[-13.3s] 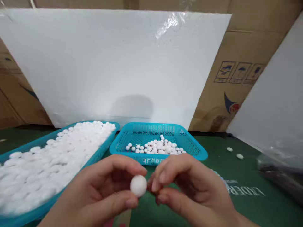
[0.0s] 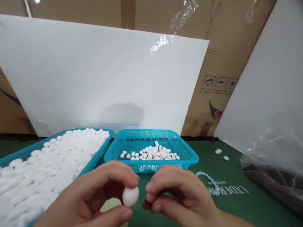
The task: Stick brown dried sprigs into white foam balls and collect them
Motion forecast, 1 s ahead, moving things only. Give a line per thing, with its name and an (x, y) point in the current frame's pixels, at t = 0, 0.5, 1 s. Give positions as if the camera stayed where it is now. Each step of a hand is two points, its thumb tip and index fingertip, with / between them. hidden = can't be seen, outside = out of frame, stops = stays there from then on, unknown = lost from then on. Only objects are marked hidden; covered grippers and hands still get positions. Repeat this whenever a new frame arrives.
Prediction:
white foam ball: (130, 195) (135, 205) (141, 218)
brown dried sprig: (146, 205) hidden outside

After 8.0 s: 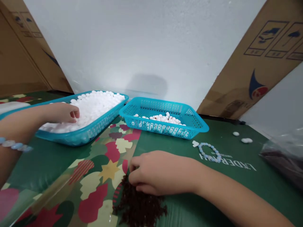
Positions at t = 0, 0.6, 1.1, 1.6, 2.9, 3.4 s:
white foam ball: hidden (80, 93) (112, 123) (122, 129) (126, 151) (130, 154)
left hand: (79, 117)/(76, 120) (80, 98)/(81, 89) (115, 127)/(116, 112) (124, 136)/(125, 120) (130, 162)/(123, 151) (135, 157)/(128, 165)
right hand: (136, 188)/(133, 188) (139, 185)/(123, 197) (144, 170)/(131, 184) (136, 168)/(150, 167) (133, 149)/(140, 159) (145, 139)/(139, 155)

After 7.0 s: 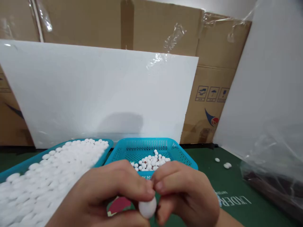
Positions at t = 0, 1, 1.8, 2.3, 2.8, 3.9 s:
white foam ball: (147, 207) (137, 191) (151, 156) (153, 146) hidden hidden
left hand: (140, 221)/(153, 204) (138, 199)/(145, 187) unknown

